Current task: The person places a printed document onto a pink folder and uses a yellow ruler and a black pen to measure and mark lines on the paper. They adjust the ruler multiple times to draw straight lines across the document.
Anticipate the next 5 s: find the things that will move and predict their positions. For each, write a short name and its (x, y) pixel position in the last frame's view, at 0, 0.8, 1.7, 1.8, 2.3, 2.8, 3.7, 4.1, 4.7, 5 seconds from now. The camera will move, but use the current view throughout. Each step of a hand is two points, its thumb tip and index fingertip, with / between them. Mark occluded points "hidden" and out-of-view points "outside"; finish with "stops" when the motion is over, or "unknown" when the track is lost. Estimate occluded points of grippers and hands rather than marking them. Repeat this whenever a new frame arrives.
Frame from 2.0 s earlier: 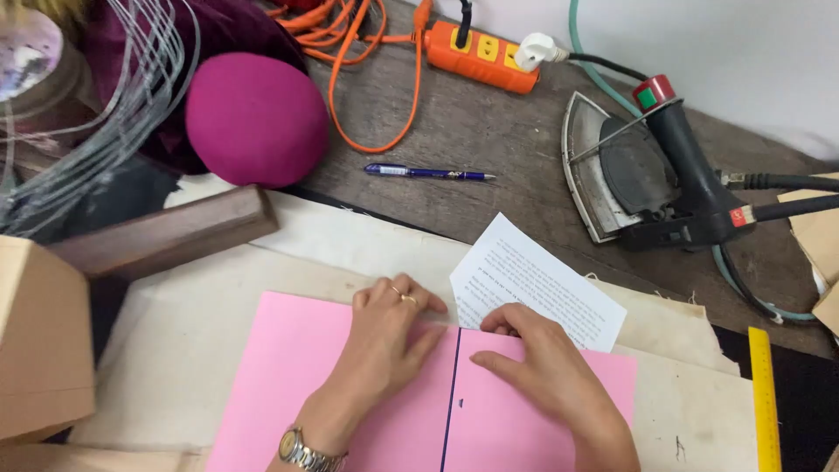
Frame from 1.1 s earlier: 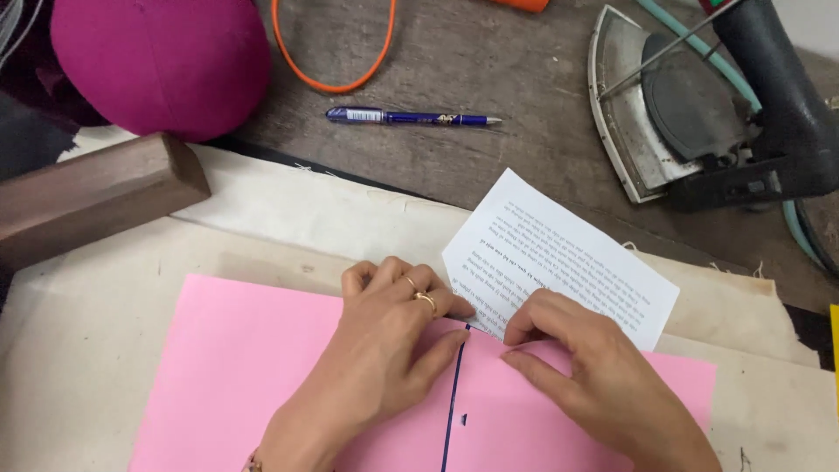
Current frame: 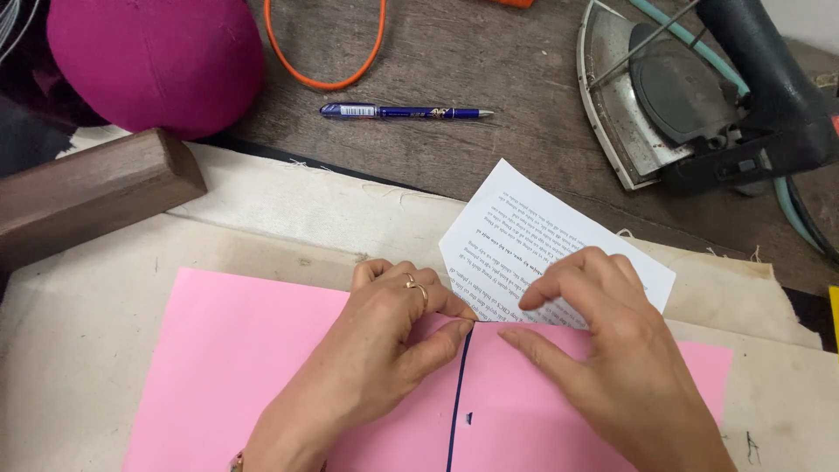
left hand: (464, 332)/(472, 331) (465, 346)/(467, 351) (470, 347)/(472, 347) (496, 344)/(476, 344) (475, 319)/(466, 338) (459, 356)/(482, 326) (482, 363)/(486, 302) (468, 344)/(480, 315) (469, 338)/(477, 316) (447, 328)/(465, 301)
right hand: (508, 336)/(527, 314) (489, 342)/(489, 356) (498, 337)/(489, 359) (500, 336)/(487, 355) (533, 333)/(530, 315) (539, 333)/(535, 339) (541, 333)/(540, 344) (541, 331)/(538, 343) (538, 329)/(534, 340) (529, 320)/(524, 338)

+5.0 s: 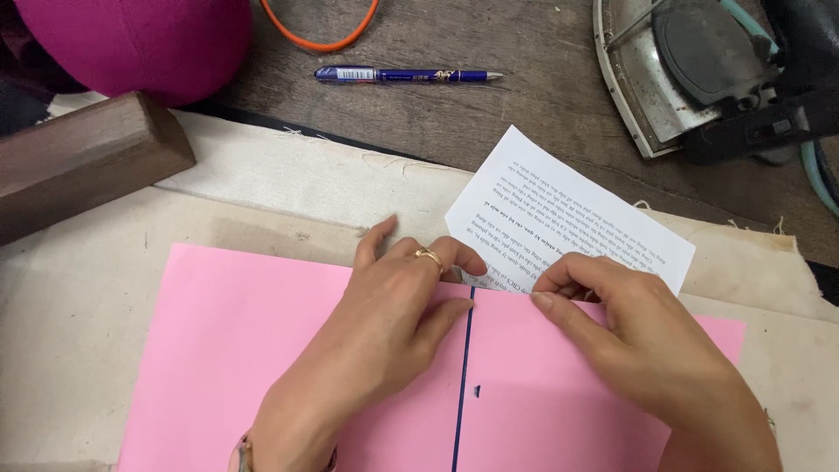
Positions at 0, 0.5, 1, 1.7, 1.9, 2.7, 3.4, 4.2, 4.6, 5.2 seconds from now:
pink folder with blue spine: (460, 393) (456, 415) outside outside outside hidden outside hidden hidden hidden
left hand: (456, 307)/(475, 278) (477, 266)/(464, 268) (474, 275)/(467, 267) (148, 371)/(109, 311) (112, 437)/(97, 372) unknown
right hand: (543, 298)/(537, 317) (518, 237)/(555, 290) (700, 301)/(697, 282) outside outside outside outside unknown

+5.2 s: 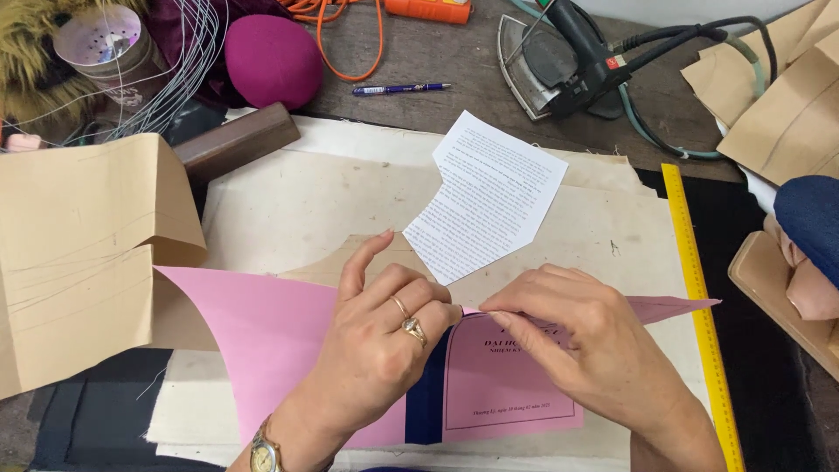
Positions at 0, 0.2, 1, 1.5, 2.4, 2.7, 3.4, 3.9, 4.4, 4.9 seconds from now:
pink folder with blue spine: (427, 367) (428, 368) (425, 368) (427, 367) (429, 370) (425, 369) (417, 348) (418, 346) (441, 280) (479, 324)
left hand: (444, 292)/(451, 315) (446, 294)/(451, 315) (438, 294)/(447, 319) (455, 295)/(447, 297) (466, 315)/(451, 324) (468, 309)/(441, 309) (265, 314)/(246, 296) (275, 340)/(285, 329) (255, 265)/(262, 254) (241, 307)/(248, 277)
right hand: (493, 319)/(484, 319) (495, 321)/(485, 320) (490, 320)/(486, 322) (492, 316)/(486, 316) (485, 323)/(472, 318) (481, 322)/(472, 315) (578, 333)/(578, 322) (566, 338)/(564, 342) (622, 283)/(622, 289) (811, 298)/(689, 302)

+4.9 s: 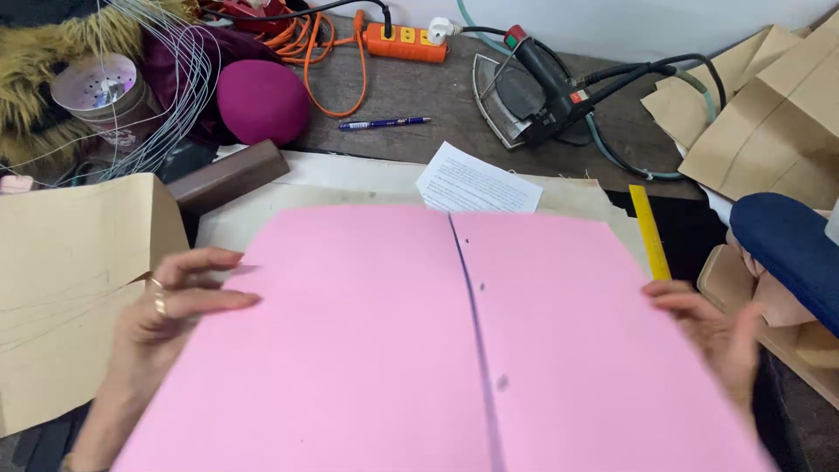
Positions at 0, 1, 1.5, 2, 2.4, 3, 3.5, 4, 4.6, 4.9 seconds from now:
pink folder with blue spine: (465, 341) (457, 344) (458, 341) (441, 337) (429, 330) (429, 330) (429, 330) (429, 330) (429, 330) (422, 328)
cut white printed sheet: (477, 187) (477, 187) (473, 187) (624, 155) (518, 325) (542, 338) (390, 348) (286, 357) (260, 366) (264, 361)
left hand: (239, 334)/(245, 304) (311, 348)/(318, 322) (313, 346)/(320, 323) (291, 330)/(294, 308) (336, 330)/(335, 304) (435, 375)/(437, 352) (280, 353)/(339, 339) (253, 410)/(245, 391) (219, 413)/(217, 401) (225, 407)/(224, 396)
right hand: (760, 303)/(657, 312) (519, 240)/(538, 225) (520, 204)/(523, 202) (640, 241)/(665, 219) (531, 388)/(523, 379) (558, 400)/(552, 398) (442, 379)/(426, 349) (365, 409)/(356, 394) (530, 296)/(553, 281) (535, 312)/(556, 302)

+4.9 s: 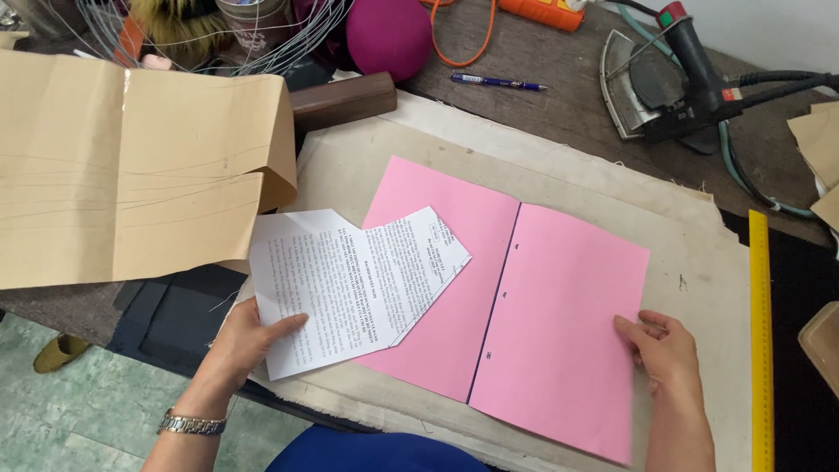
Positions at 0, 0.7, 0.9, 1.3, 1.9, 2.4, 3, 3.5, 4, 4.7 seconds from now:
pink folder with blue spine: (496, 300) (519, 304) (552, 308) stops
cut white printed sheet: (351, 286) (394, 297) (410, 286) (439, 302) stops
left hand: (303, 318)/(300, 308) (346, 324)/(343, 310) (359, 309)/(355, 293) (388, 319)/(379, 305) (381, 319)/(380, 308) stops
right hand: (617, 318)/(640, 315) (669, 346)/(677, 340) (703, 340)/(711, 335) (579, 319)/(580, 292) (488, 369)/(469, 356) (473, 383)/(448, 383) (467, 377)/(443, 377) (465, 376)/(444, 376) stops

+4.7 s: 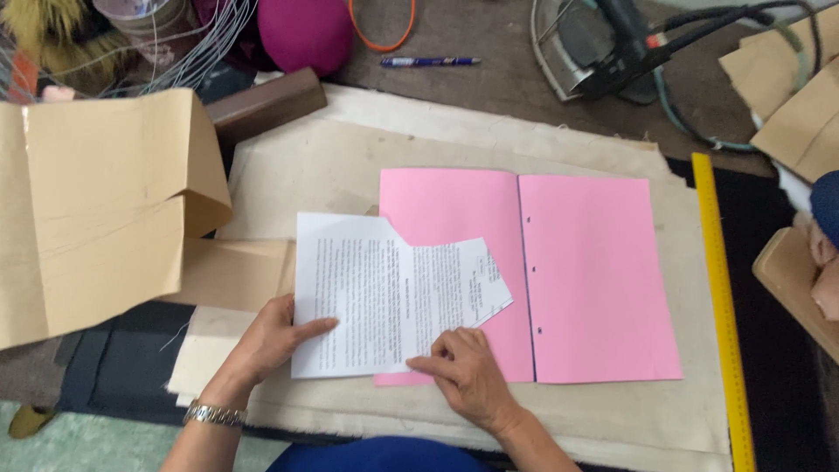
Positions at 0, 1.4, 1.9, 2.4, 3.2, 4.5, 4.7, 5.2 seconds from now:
cut white printed sheet: (393, 298) hidden hidden (382, 299) (389, 274) (419, 286) (422, 281) (424, 278)
long yellow ruler: (725, 308) (725, 308) (725, 308) (739, 287) (570, 322) (736, 278) (729, 284) (700, 265)
right hand: (435, 360)/(409, 363) (462, 88)/(451, 64) (674, 264)/(701, 244) (733, 343)/(736, 324) (553, 346)/(559, 307) (680, 251)/(668, 244) (670, 256)/(662, 246) (661, 251)/(650, 243)

